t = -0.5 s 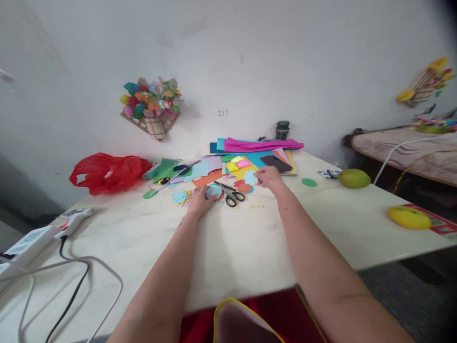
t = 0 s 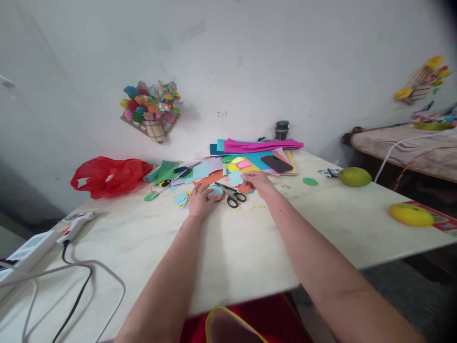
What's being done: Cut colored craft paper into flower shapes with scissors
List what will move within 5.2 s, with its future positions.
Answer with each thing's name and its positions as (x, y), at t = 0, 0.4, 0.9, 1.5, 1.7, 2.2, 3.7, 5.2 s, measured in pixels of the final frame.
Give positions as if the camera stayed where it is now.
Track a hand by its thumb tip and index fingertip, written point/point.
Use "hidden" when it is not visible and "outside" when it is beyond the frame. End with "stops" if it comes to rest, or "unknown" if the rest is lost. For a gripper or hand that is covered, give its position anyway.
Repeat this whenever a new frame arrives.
light blue paper flower: (236, 178) (222, 187) (217, 187) (216, 187) (217, 188) (217, 190) stops
right hand: (239, 177)/(241, 178) (226, 188)/(226, 189) (226, 188)/(224, 189) (225, 194)/(221, 191) (222, 192)/(224, 194) (222, 193)/(225, 195) (241, 183)/(239, 179) (251, 192)/(243, 188)

